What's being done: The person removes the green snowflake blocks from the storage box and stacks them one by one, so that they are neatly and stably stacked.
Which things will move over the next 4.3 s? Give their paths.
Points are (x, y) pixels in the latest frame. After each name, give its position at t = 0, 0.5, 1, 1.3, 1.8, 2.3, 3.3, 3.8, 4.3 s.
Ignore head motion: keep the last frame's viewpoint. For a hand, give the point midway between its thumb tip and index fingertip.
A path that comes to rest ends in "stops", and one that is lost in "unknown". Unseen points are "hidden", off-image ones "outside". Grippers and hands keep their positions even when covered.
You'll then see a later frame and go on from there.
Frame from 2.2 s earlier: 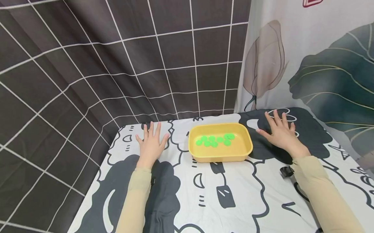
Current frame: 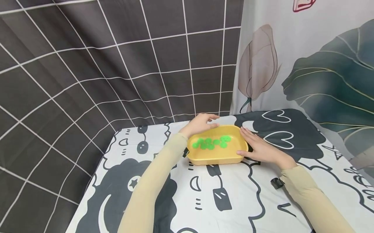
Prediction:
green snowflake block: (228, 138) (228, 138) (228, 138) (228, 138) (233, 142) (236, 146) hidden hidden (235, 150)
left hand: (221, 121) (228, 132) (231, 137) (231, 140) (235, 144) (237, 146) (241, 149) (240, 150) (238, 151)

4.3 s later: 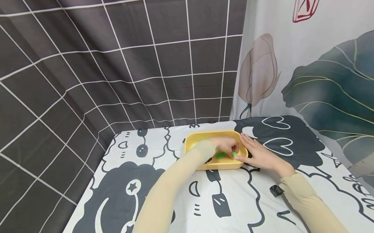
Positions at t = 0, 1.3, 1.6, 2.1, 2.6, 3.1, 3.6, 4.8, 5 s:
green snowflake block: (235, 155) (217, 131) (198, 126) (170, 129) (160, 139) (161, 144) stops
left hand: (238, 156) (219, 129) (199, 125) (170, 128) (159, 137) (159, 143) (159, 144) (177, 125) (189, 123)

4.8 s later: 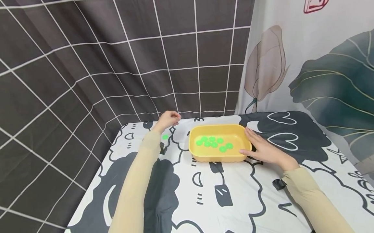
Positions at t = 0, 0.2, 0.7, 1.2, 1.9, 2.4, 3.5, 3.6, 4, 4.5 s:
green snowflake block: (229, 146) (229, 146) (229, 146) (229, 146) (229, 146) (229, 146) (231, 145) (232, 145) (230, 144) (228, 136)
left hand: (182, 119) (194, 117) (219, 121) (231, 130) (236, 141) (234, 148) (234, 147) (234, 146) (233, 141) (230, 134)

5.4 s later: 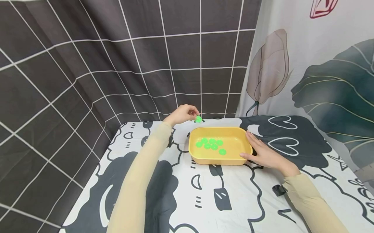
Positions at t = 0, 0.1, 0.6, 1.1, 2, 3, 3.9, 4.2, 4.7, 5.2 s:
green snowflake block: (199, 120) (194, 119) (170, 120) (165, 127) (165, 137) stops
left hand: (200, 117) (195, 117) (170, 118) (165, 126) (164, 136) stops

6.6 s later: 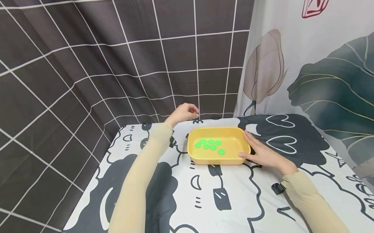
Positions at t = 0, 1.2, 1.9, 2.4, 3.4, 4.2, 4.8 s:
green snowflake block: (221, 152) (221, 152) (221, 152) (221, 152) (225, 153) (225, 154) (229, 153)
left hand: (201, 115) (225, 141) (223, 152) (222, 152) (226, 153) (226, 153) (229, 152)

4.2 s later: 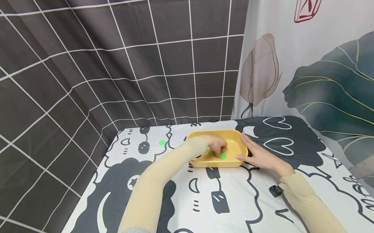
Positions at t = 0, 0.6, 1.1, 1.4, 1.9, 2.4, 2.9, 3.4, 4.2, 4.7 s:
green snowflake block: (223, 156) (227, 155) (227, 145) (224, 136) (203, 124) (171, 117) (157, 124) (159, 134) (162, 141) (162, 141)
left hand: (223, 155) (227, 154) (227, 143) (224, 134) (203, 123) (171, 116) (156, 123) (158, 132) (160, 139) (160, 139)

